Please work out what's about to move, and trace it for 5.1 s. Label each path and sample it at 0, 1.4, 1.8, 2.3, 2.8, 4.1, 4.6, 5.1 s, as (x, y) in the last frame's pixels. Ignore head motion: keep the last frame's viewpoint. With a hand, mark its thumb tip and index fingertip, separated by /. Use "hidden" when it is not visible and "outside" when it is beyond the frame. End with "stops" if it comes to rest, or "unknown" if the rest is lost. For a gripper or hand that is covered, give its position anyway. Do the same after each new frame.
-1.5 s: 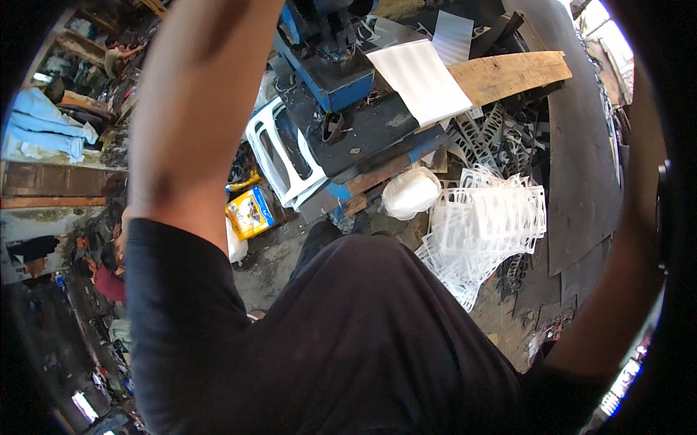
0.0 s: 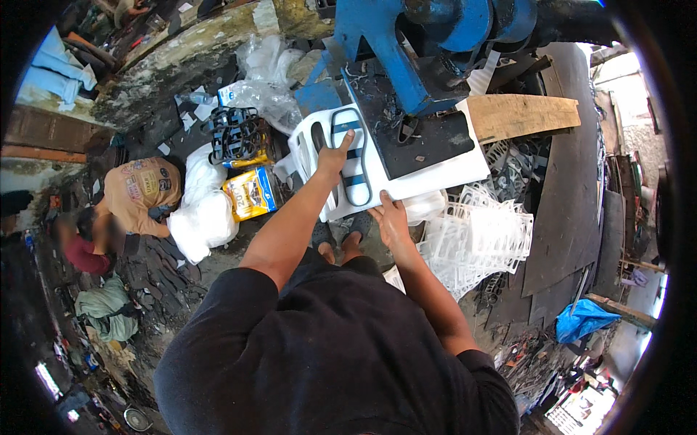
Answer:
blue metal sole-shaped cutting die: (351, 156) (451, 181) (497, 214) (434, 218) (438, 209) (403, 187) (344, 144) (347, 146)
stack of white foam sheets with cutouts: (381, 179) (350, 167) (350, 167) (350, 167) (350, 167) (368, 168) (365, 179) (369, 176)
stack of white foam sole pieces: (352, 165) (438, 181) (471, 193) hidden hidden hidden hidden hidden
left hand: (354, 132)/(335, 151) (440, 202)/(433, 136) (452, 232)/(465, 188) (408, 253)/(399, 218) (411, 243)/(396, 207) (344, 161)/(343, 162) stops
right hand: (386, 192)/(384, 189) (464, 166)/(480, 151) (476, 207)/(473, 200) (435, 196)/(438, 192) (439, 191)/(444, 188) (403, 225)/(421, 183) (346, 183)/(359, 156) (357, 190)/(374, 171)

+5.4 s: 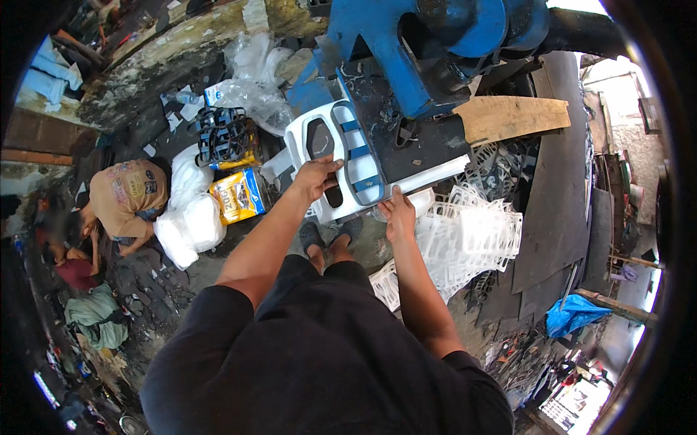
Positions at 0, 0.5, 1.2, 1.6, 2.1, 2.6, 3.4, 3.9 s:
blue metal sole-shaped cutting die: (357, 152) (357, 152) (371, 167) (372, 166) (368, 166) (372, 168) (370, 173) hidden
stack of white foam sheets with cutouts: (372, 179) (365, 175) (363, 178) (364, 176) (363, 179) (366, 181) (378, 181) (384, 171)
left hand: (342, 161)/(340, 155) (338, 95)/(336, 90) (339, 115)/(341, 101) (344, 114)/(341, 102) (341, 103)/(341, 98) (341, 100)/(340, 97) (342, 115)/(350, 121) (339, 80)/(364, 91)
right hand: (398, 187)/(391, 192) (389, 193)/(386, 189) (361, 195)/(391, 183) (365, 191)/(400, 185) (373, 198)/(409, 183) (375, 194)/(400, 178) (405, 183)/(400, 187) (418, 168)/(412, 165)

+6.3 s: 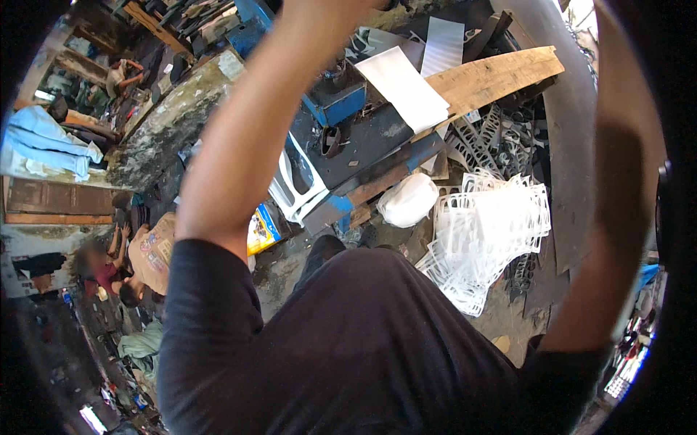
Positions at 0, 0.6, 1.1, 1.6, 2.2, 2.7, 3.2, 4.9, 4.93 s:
blue metal sole-shaped cutting die: hidden hidden (333, 168) (293, 168) (280, 186) (260, 155) (363, 176) (428, 222) (429, 223)
stack of white foam sheets with cutouts: (305, 187) (305, 187) (345, 188) (351, 193) (357, 184) (363, 189) (310, 143) stops
stack of white foam sole pieces: hidden hidden hidden (298, 167) (266, 172) (276, 163) (352, 184) (427, 207) (428, 208)
left hand: outside (349, 194)/(347, 180) (349, 184)/(318, 165) (289, 176)/(297, 167) (251, 181)/(266, 178) (265, 185)/(263, 157) (365, 212)/(348, 156) (424, 232)/(427, 211) (425, 232)/(427, 211)
right hand: outside (388, 171)/(384, 173) (357, 192)/(359, 187) (374, 181)/(374, 177) (381, 177)/(385, 175) (363, 171)/(383, 163) (358, 181)/(373, 153) (448, 209)/(452, 211) (449, 210)/(453, 211)

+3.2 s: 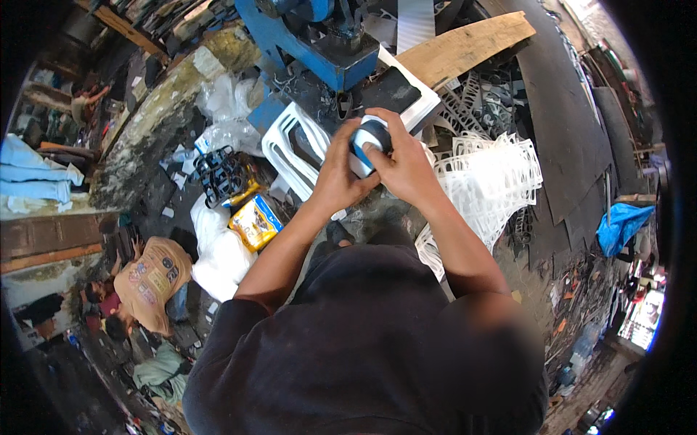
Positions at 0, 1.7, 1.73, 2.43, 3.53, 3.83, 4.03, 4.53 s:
blue metal sole-shaped cutting die: (370, 142) (417, 184) (418, 185) (456, 157) (465, 147) (467, 146) (471, 149) (462, 142)
stack of white foam sheets with cutouts: (332, 147) (332, 147) (332, 147) (332, 147) (349, 160) (354, 159) (350, 160) (346, 161)
stack of white foam sole pieces: (366, 150) (411, 173) (412, 174) hidden hidden hidden hidden hidden
left hand: (382, 177)/(354, 124) (416, 197)/(412, 177) (416, 196)/(412, 177) (461, 201)/(449, 175) (328, 145)/(319, 150) (343, 148)/(330, 153) (335, 154)/(319, 157) (318, 151)/(308, 152)
right hand: (376, 143)/(382, 114) (432, 169)/(436, 170) (433, 170)/(437, 170) (469, 159)/(453, 157) (477, 143)/(467, 148) (478, 143)/(470, 147) (483, 148)/(474, 150) (474, 150)/(466, 145)

